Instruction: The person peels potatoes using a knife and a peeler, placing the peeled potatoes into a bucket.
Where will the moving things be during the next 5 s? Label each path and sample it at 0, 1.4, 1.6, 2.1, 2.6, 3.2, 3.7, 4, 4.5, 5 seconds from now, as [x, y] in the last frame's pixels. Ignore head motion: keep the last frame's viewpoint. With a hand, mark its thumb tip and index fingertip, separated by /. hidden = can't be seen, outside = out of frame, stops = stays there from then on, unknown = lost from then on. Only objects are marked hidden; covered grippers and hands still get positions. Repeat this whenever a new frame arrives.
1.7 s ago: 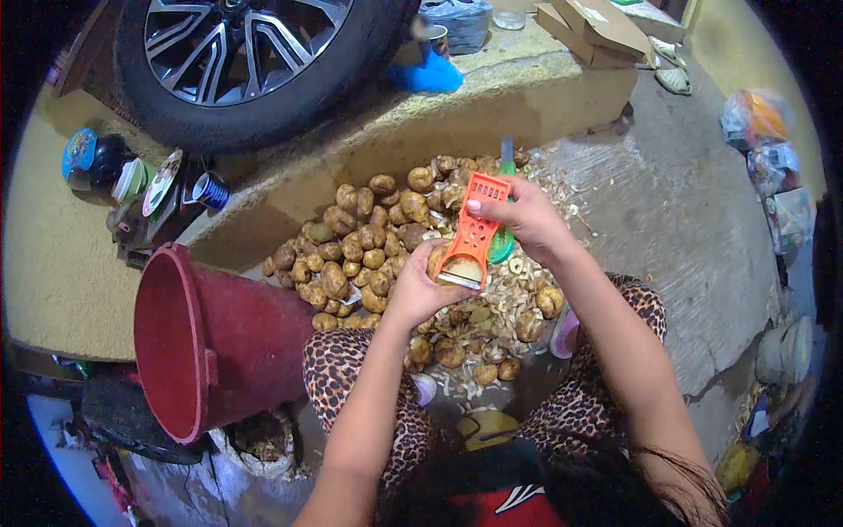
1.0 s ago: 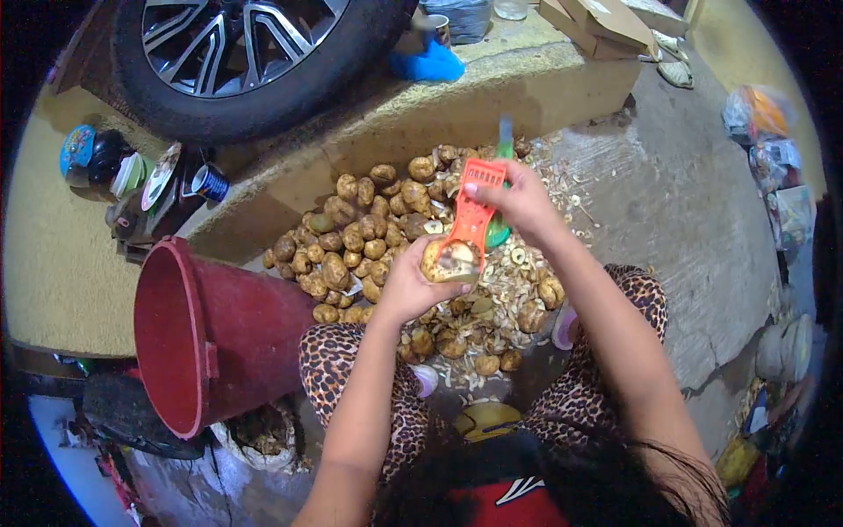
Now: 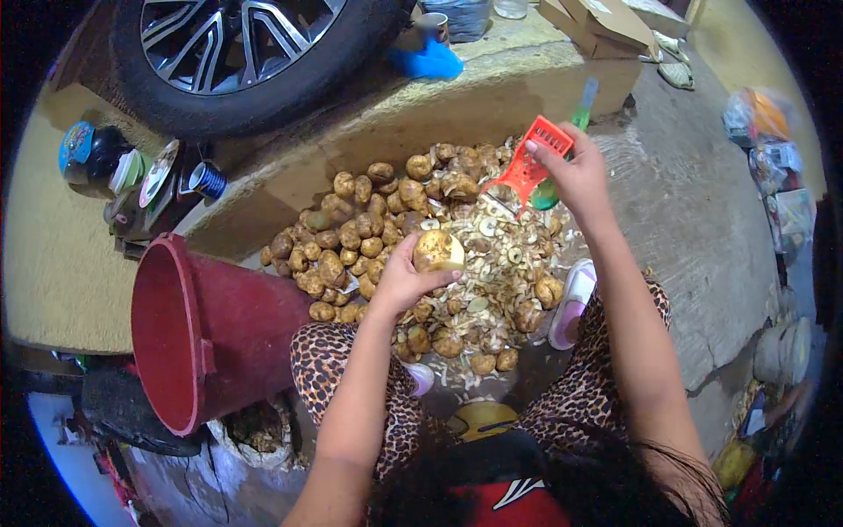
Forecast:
partly peeled potato: [439, 253] [443, 265] [441, 263] [436, 250] [423, 242] [425, 244] [427, 243] [437, 254] [447, 259] [438, 257]
orange plastic peeler: [526, 166] [481, 215] [468, 228] [472, 214] [514, 168] [486, 192] [491, 186] [483, 202] [473, 219] [469, 211]
green-handled knife: [566, 142] [510, 189] [499, 194] [505, 197] [557, 161] [530, 182] [530, 187] [518, 195] [507, 196] [502, 200]
left hand: [457, 275]/[444, 237] [462, 300]/[452, 246] [462, 296]/[449, 240] [458, 271]/[436, 230] [452, 256]/[421, 224] [453, 253]/[416, 224] [452, 259]/[417, 221] [467, 272]/[441, 227] [474, 286]/[457, 243] [468, 285]/[445, 242]
right hand: [533, 144]/[539, 145] [484, 191]/[484, 185] [469, 200]/[473, 195] [479, 186]/[478, 186] [520, 153]/[526, 156] [499, 171]/[507, 175] [511, 161]/[508, 162] [495, 179]/[492, 174] [477, 196]/[478, 185] [484, 180]/[481, 174]

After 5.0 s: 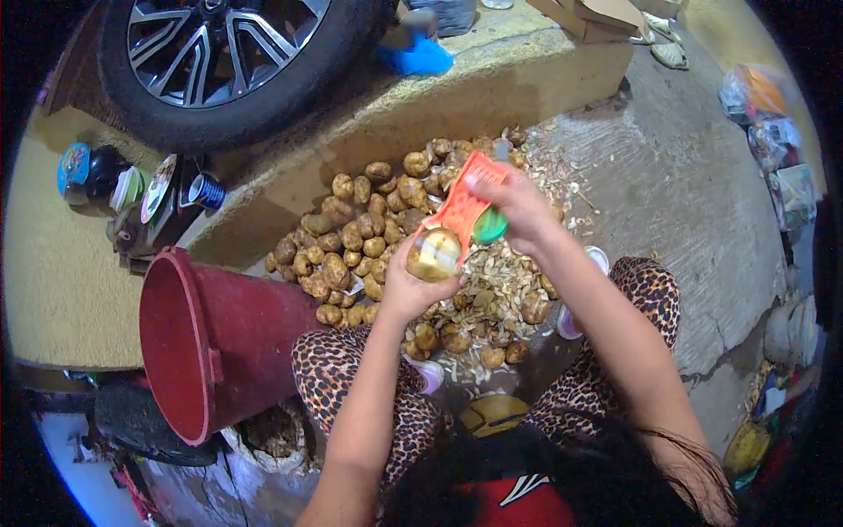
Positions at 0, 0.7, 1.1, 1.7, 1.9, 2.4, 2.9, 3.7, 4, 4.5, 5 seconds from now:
partly peeled potato: [433, 254] [433, 261] [444, 266] [453, 268] [449, 269] [436, 263] [442, 266] [447, 260] [447, 262] [449, 269] [449, 272]
orange plastic peeler: [462, 206] [489, 193] [503, 178] [466, 232] [460, 228] [467, 208] [461, 233] [476, 212] [470, 221] [490, 193] [472, 231]
green-handled knife: [495, 192] [519, 192] [539, 170] [497, 204] [493, 198] [498, 190] [490, 204] [503, 200] [499, 195] [520, 190] [499, 210]
left hand: [465, 281]/[440, 239] [458, 284]/[437, 239] [460, 294]/[449, 247] [459, 295]/[453, 250] [459, 298]/[457, 247] [448, 292]/[441, 244] [443, 286]/[438, 243] [464, 283]/[444, 239] [463, 287]/[448, 238] [457, 294]/[449, 250] [461, 296]/[452, 248]
right hand: [475, 173]/[472, 166] [499, 167]/[497, 165] [504, 158]/[506, 157] [466, 203]/[466, 196] [463, 200]/[463, 193] [471, 180]/[470, 180] [463, 204]/[463, 200] [480, 182]/[476, 181] [471, 191]/[469, 187] [495, 165]/[490, 169] [473, 197]/[471, 201]

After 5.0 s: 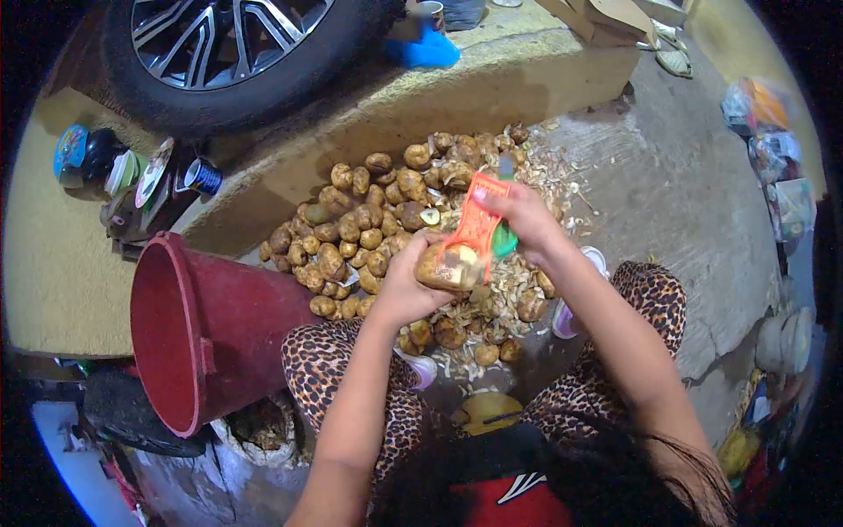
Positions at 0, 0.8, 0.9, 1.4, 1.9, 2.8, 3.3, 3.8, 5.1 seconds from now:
partly peeled potato: [448, 267] [464, 281] [476, 290] [536, 333] [547, 315] [514, 274] [317, 301] [397, 228] [400, 197]
orange plastic peeler: [476, 227] [473, 216] [458, 219] [611, 151] [713, 190] [647, 167] [500, 169] [445, 193] [483, 147]
green-handled knife: [504, 206] [520, 172] [508, 169] [622, 177] [720, 224] [663, 196] [535, 192] [479, 166] [523, 128]
left hand: [462, 294]/[453, 243] [429, 246]/[457, 244] [413, 248]/[444, 239] [401, 238]/[412, 244] [538, 337]/[539, 329] [504, 288]/[509, 279] [360, 217]/[406, 212] [403, 198]/[441, 200] [452, 242]/[437, 195]
right hand: [478, 191]/[476, 195] [475, 198]/[488, 194] [460, 199]/[474, 195] [631, 136]/[629, 136] [735, 189]/[729, 179] [668, 144]/[661, 148] [522, 145]/[514, 144] [452, 163]/[452, 163] [494, 120]/[496, 122]

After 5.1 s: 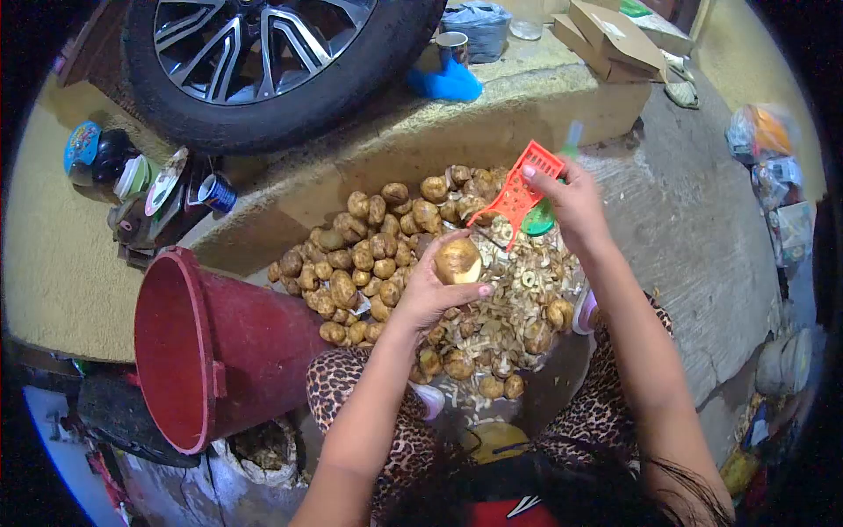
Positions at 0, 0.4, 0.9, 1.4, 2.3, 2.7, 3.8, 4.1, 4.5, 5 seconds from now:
partly peeled potato: [457, 261] [472, 271] [473, 271] [476, 274] [462, 267] [458, 251] [495, 255] [476, 241] [466, 235] [425, 234]
orange plastic peeler: [516, 195] [502, 211] [517, 190] [510, 198] [511, 197] [536, 188] [496, 209] [490, 201] [480, 203] [510, 183]
green-handled knife: [556, 178] [540, 186] [556, 177] [545, 192] [547, 188] [576, 161] [540, 183] [537, 182] [527, 190] [554, 184]
left hand: [483, 288]/[467, 238] [487, 310]/[478, 254] [479, 300]/[469, 247] [469, 297]/[461, 246] [476, 294]/[454, 237] [463, 273]/[458, 231] [468, 298]/[472, 235] [461, 287]/[457, 228] [452, 282]/[440, 224] [416, 271]/[403, 226]
right hand: [529, 169]/[530, 170] [517, 181]/[521, 174] [529, 165]/[531, 164] [520, 176]/[525, 173] [529, 167]/[529, 170] [538, 173]/[550, 170] [505, 181]/[507, 180] [502, 175]/[504, 173] [495, 176]/[497, 178] [533, 159]/[533, 162]

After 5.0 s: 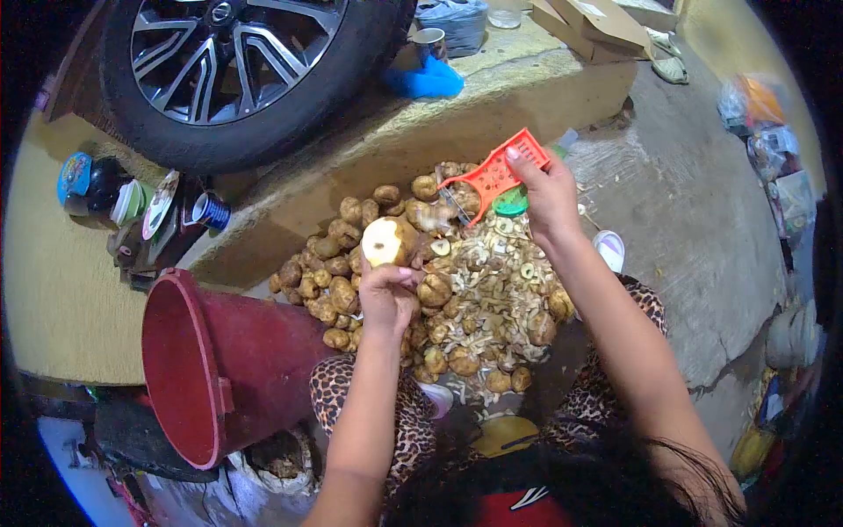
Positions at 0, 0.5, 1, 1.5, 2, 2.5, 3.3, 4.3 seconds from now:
partly peeled potato: [389, 242] [415, 249] [404, 257] stops
orange plastic peeler: [493, 177] [483, 187] [464, 292] [456, 315] [446, 314] [442, 309] [461, 312] [446, 304]
green-handled knife: [537, 174] [520, 177] [455, 247] [447, 278] [440, 273] [438, 272] [449, 257] [445, 268]
left hand: [403, 275]/[388, 230] [441, 265]/[424, 235] [432, 277]/[413, 242] [432, 287]/[417, 255] [420, 277]/[394, 247] [415, 281]/[392, 251] [424, 275]/[405, 253] [424, 274]/[402, 250]
right hand: [514, 150]/[515, 153] [496, 154]/[497, 156] [479, 295]/[472, 282] [477, 314]/[467, 303] [462, 315]/[453, 303] [458, 311]/[452, 304] [446, 301]/[450, 296] [456, 308]/[455, 298]

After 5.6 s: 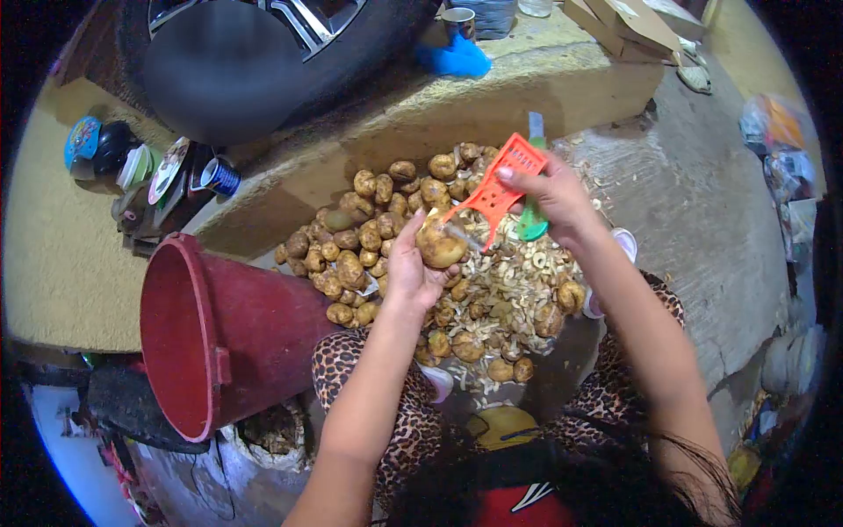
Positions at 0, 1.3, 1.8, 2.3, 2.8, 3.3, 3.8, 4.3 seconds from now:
partly peeled potato: [441, 244] [457, 255] [447, 232] [454, 249] [460, 258] [458, 255] [446, 231] [449, 248]
orange plastic peeler: [494, 194] [526, 158] [523, 179] [531, 155] [493, 200] [500, 184] [502, 186] [520, 150]
green-handled knife: [535, 177] [573, 135] [562, 165] [573, 148] [530, 179] [543, 164] [543, 172] [567, 145]
left hand: [419, 213]/[443, 215] [438, 222]/[451, 222] [414, 199]/[448, 209] [436, 217]/[463, 221] [443, 222]/[469, 231] [444, 220]/[479, 236] [413, 207]/[454, 210] [437, 212]/[462, 223]
right hand: [502, 171]/[504, 161] [537, 137]/[550, 137] [533, 150]/[531, 149] [533, 141]/[538, 139] [498, 172]/[499, 168] [527, 155]/[531, 152] [513, 155]/[512, 155] [537, 124]/[536, 128]

